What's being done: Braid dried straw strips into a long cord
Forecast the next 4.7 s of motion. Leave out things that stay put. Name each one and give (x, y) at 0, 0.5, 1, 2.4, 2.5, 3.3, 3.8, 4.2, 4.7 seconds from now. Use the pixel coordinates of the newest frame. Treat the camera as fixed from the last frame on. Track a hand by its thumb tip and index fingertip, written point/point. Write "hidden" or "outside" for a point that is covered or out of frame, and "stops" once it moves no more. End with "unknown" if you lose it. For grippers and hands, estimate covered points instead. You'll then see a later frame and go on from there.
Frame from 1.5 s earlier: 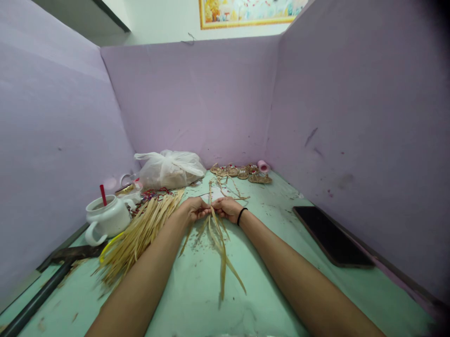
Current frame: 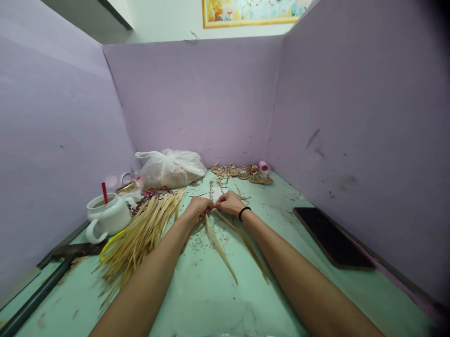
right hand: (216, 207)/(218, 209) (214, 210)/(213, 212) (213, 198)/(214, 203) (214, 210)/(218, 209) (214, 209)/(217, 210) (216, 211)/(222, 211) (214, 214)/(214, 214) (213, 213)/(213, 213) (214, 206)/(215, 206)

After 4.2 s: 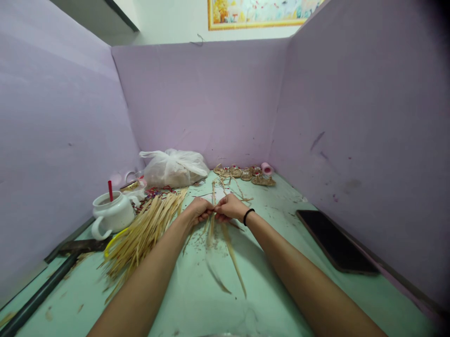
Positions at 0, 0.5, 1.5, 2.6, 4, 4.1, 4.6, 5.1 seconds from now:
left hand: (214, 210)/(209, 210) (214, 208)/(207, 209) (195, 207)/(192, 210) (215, 214)/(209, 216) (218, 212)/(216, 214) (218, 213)/(216, 216) (215, 212)/(213, 213) (215, 213)/(212, 213)

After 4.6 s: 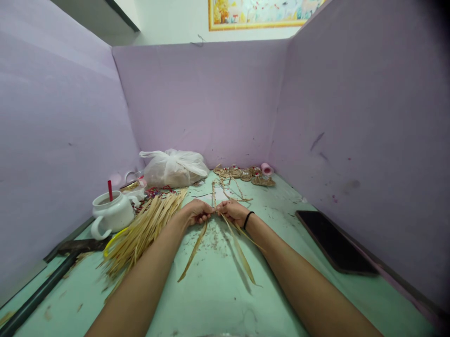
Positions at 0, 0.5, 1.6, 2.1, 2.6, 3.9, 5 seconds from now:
right hand: (217, 210)/(218, 211) (218, 213)/(220, 213) (220, 206)/(221, 206) (215, 213)/(216, 214) (231, 231)/(238, 232) (232, 209)/(230, 207) (216, 216)/(217, 214)

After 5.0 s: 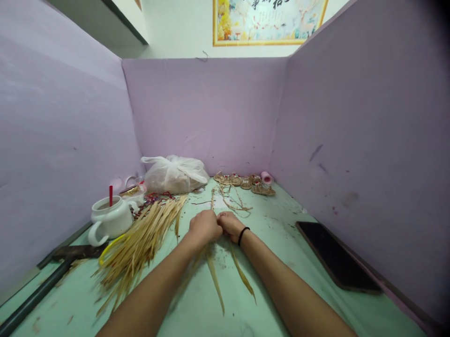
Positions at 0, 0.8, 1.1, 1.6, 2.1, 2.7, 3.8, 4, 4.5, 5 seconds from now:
braided straw cord with loose strands: (214, 213) (212, 221) stops
left hand: (216, 229)/(214, 226) (212, 223)/(212, 225) (212, 225)/(210, 227) (214, 225)/(211, 226) (212, 222)/(207, 224) (212, 227)/(208, 228) (209, 222)/(211, 223) (209, 218)/(211, 219) (211, 227)/(210, 227) (212, 224)/(208, 226)
right hand: (216, 224)/(217, 223) (214, 222)/(217, 226) (215, 223)/(215, 227) (214, 226)/(216, 231) (216, 216)/(217, 220) (213, 224)/(215, 227) (213, 223)/(217, 225) (212, 222)/(216, 224) (214, 228)/(214, 228) (213, 229)/(214, 232)

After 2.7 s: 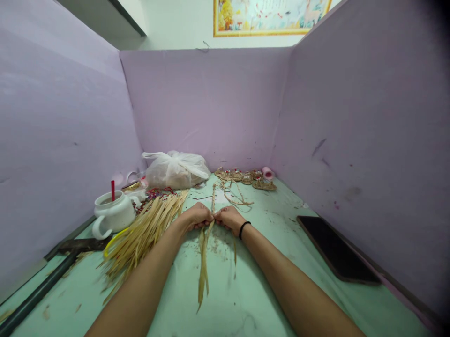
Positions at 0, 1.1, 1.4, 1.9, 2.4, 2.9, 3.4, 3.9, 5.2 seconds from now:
braided straw cord with loose strands: (212, 219) (212, 218) (213, 216) (212, 218) (213, 217) (213, 218) (212, 219) (213, 209) (213, 220)
left hand: (214, 221)/(210, 222) (210, 216)/(213, 217) (211, 213)/(212, 213) (213, 221)/(212, 221) (214, 219)/(210, 220) (214, 217)/(206, 217) (210, 220)/(207, 223) (222, 230)/(222, 228) (211, 221)/(210, 222)

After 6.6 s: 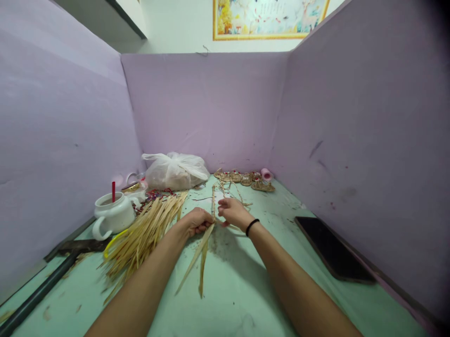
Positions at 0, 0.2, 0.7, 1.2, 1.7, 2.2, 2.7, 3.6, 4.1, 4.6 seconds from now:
braided straw cord with loose strands: (214, 221) (213, 221) (212, 221) (211, 222) (211, 221) (213, 223) (213, 223) (213, 217) (212, 214) (212, 211)
left hand: (213, 222)/(207, 222) (213, 221)/(207, 222) (211, 224)/(209, 227) (208, 215)/(208, 221) (211, 226)/(211, 226) (213, 223)/(211, 225) (214, 223)/(210, 225) (212, 228)/(210, 234) unknown
right hand: (222, 212)/(217, 205) (215, 220)/(213, 221) (215, 224)/(216, 223) (215, 224)/(217, 223) (215, 223)/(214, 225) (219, 227)/(218, 232) (218, 215)/(218, 218) (214, 223)/(218, 227) unknown

